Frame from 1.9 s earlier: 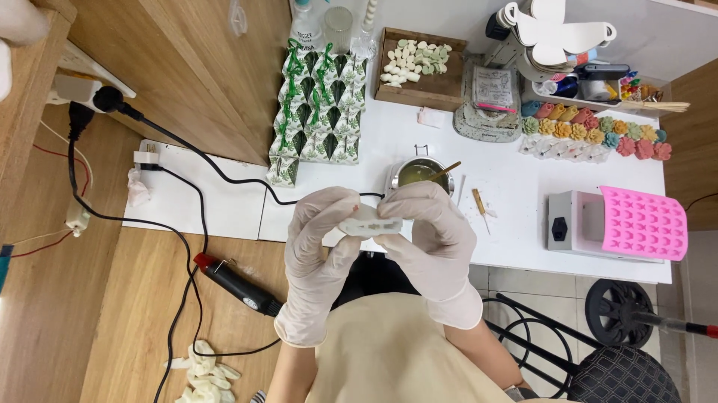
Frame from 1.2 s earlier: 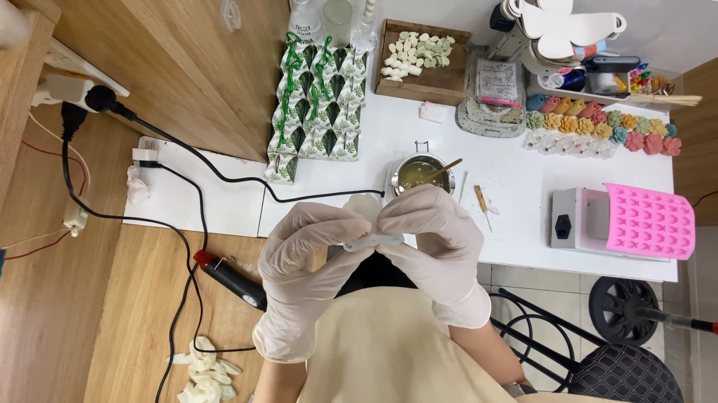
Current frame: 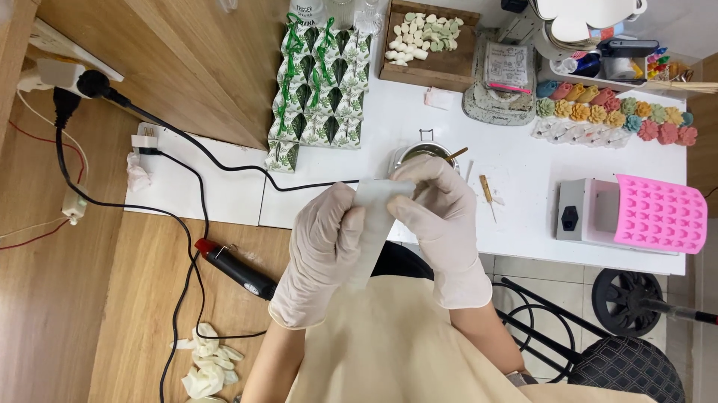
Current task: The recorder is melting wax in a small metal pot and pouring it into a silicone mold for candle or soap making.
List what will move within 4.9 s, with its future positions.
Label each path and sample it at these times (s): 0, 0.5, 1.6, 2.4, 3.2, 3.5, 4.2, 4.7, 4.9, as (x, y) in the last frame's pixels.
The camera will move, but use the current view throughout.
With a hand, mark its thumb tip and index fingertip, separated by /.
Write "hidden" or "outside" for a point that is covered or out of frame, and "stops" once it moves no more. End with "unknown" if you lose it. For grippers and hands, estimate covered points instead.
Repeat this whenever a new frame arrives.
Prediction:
translucent silicone tube mold: (370, 229) (373, 222) (385, 217) (403, 215) (369, 245) (384, 250) (366, 249) (394, 254) (396, 263)
left hand: (365, 209)/(354, 195) (366, 201)/(355, 203) (372, 211)/(367, 214) (383, 237)/(369, 241) (413, 263)/(386, 195) (412, 245)/(401, 189) (413, 277)/(389, 212) (383, 268)/(387, 235) (382, 265)/(383, 246)
right hand: (390, 204)/(398, 185) (384, 177)/(378, 162) (401, 159)/(396, 152) (436, 148)/(425, 147) (371, 214)/(365, 199) (375, 228)/(367, 202) (358, 231)/(353, 220) (358, 240)/(348, 227) (345, 245)/(335, 231)

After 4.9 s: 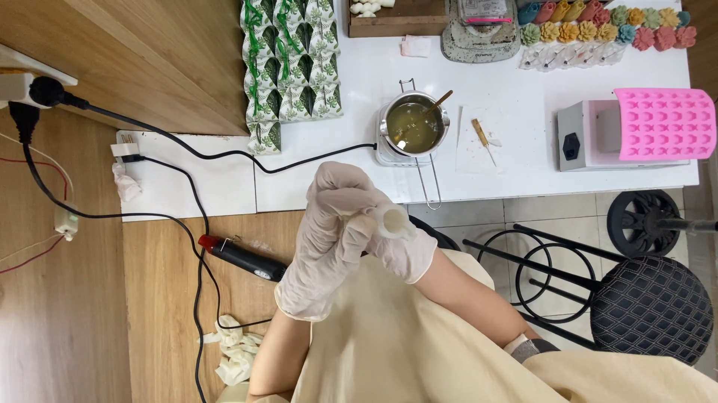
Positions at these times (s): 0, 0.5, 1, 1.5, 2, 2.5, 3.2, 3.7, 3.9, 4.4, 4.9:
translucent silicone tube mold: (388, 221) (300, 180) (327, 198) (329, 219) (306, 195) (314, 182) (326, 180) (329, 182) (321, 177) (312, 177) (321, 163)
left hand: (371, 223)/(371, 204) (270, 196)/(262, 183) (306, 212)/(307, 181) (369, 218)/(333, 199) (299, 200)/(300, 172) (285, 179)/(299, 158) (337, 152)/(302, 121) (317, 136)/(293, 120) (292, 122)/(288, 114) (276, 118)/(274, 111) (307, 146)/(307, 131)
right hand: (334, 212)/(322, 200) (340, 199)/(326, 162) (352, 207)/(356, 184) (356, 224)/(359, 203) (334, 214)/(338, 188) (337, 201)/(344, 183) (347, 186)/(348, 170) (334, 177)/(338, 154) (336, 186)/(343, 174) (339, 196)/(337, 177) (345, 183)/(346, 172)

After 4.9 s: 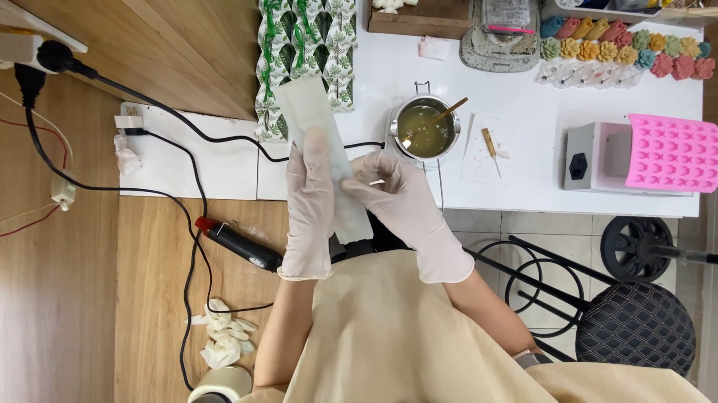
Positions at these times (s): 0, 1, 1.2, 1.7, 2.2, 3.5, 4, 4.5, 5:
translucent silicone tube mold: (328, 160) (314, 152) (308, 152) (291, 147) (303, 144) (357, 231) (336, 217) (380, 294) (565, 246)
left hand: (316, 142)/(317, 125) (285, 127)/(301, 120) (278, 126)/(296, 119) (243, 121)/(292, 136) (242, 115)/(298, 96) (376, 208)/(361, 177) (355, 203)/(343, 183) (370, 273)/(378, 259) (575, 255)/(559, 214)
right hand: (350, 182)/(352, 172) (351, 202)/(348, 189) (353, 207)/(349, 193) (350, 224)/(347, 204) (346, 246)/(359, 180) (326, 274)/(361, 200) (381, 292)/(409, 302) (375, 323)/(386, 272) (634, 89)/(596, 64)

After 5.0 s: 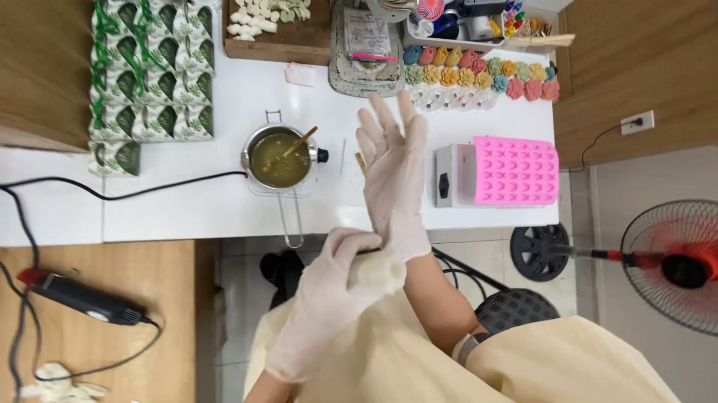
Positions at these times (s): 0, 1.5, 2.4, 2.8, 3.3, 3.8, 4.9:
translucent silicone tube mold: (377, 273) (240, 380) (159, 263) (231, 202) (248, 194) (255, 193) (284, 181)
small pink-stained folded tissue: (301, 75) (284, 85) (264, 222) (281, 187) (283, 190) (287, 195) hidden
small metal pot with wire handle: (278, 158) (278, 158) (278, 158) (278, 158) (278, 158) (278, 158) (304, 142)
left hand: (389, 280)/(371, 241) (204, 401)/(202, 399) (182, 256)/(140, 249) (250, 202)/(222, 185) (269, 198)/(248, 181) (277, 196)/(252, 180) (298, 186)/(275, 168)
right hand: (418, 118)/(398, 91) (290, 82)/(303, 76) (275, 231)/(275, 231) (287, 200)/(294, 199) (294, 193)/(295, 189) (294, 191)/(297, 186) (331, 201)/(327, 194)

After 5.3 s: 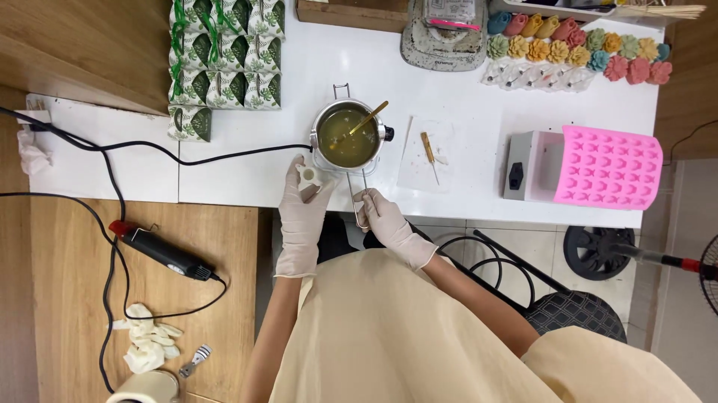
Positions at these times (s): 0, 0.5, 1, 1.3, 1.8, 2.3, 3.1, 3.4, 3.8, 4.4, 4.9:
gold stirring spoon: (369, 118) (369, 118) (369, 118) (345, 143) (344, 157) (334, 151) (336, 141) (356, 136) (367, 153) (373, 156) (374, 141)
right hand: (365, 196)/(356, 201) (366, 203)/(358, 208) (383, 161)/(394, 141) (360, 121)/(359, 121) (364, 124)/(363, 136) (361, 125)/(357, 132) (364, 118)/(360, 123) (386, 115)/(379, 118) (400, 139)/(388, 141) (396, 148)/(386, 141) (407, 138)/(394, 126)

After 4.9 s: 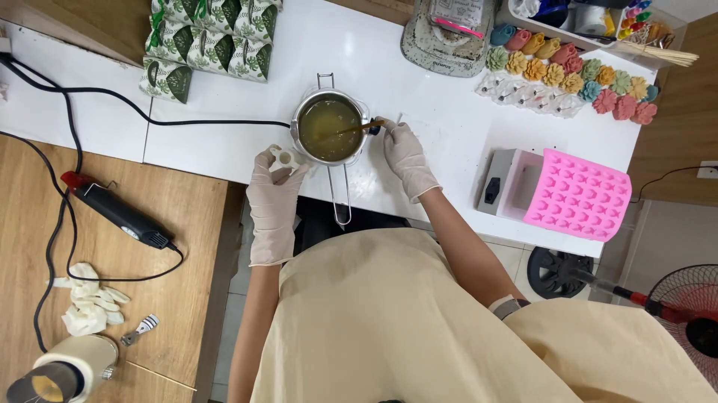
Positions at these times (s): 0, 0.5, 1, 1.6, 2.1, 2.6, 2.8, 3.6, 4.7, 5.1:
translucent silicone tube mold: (284, 160) (284, 159) (284, 160) (290, 167) (292, 176) (296, 175) (290, 179) (287, 174) stops
gold stirring spoon: (355, 129) (355, 129) (355, 129) (336, 129) (343, 131) (351, 121) (356, 120) (354, 122) (364, 120) (350, 132)
left hand: (308, 168)/(280, 148) (307, 169)/(279, 148) (305, 172)/(276, 149) (310, 178)/(274, 148) (310, 184)/(281, 157) (309, 186)/(287, 164) (306, 186)/(285, 164) (304, 186)/(277, 160) stops
right hand: (390, 134)/(379, 119) (385, 128)/(373, 122) (395, 118)/(384, 105) (347, 119)/(342, 111) (362, 119)/(353, 118) (368, 118)/(358, 117) (366, 119)/(357, 119) (369, 122)/(360, 122) (370, 116)/(362, 120) (366, 122)/(356, 124)

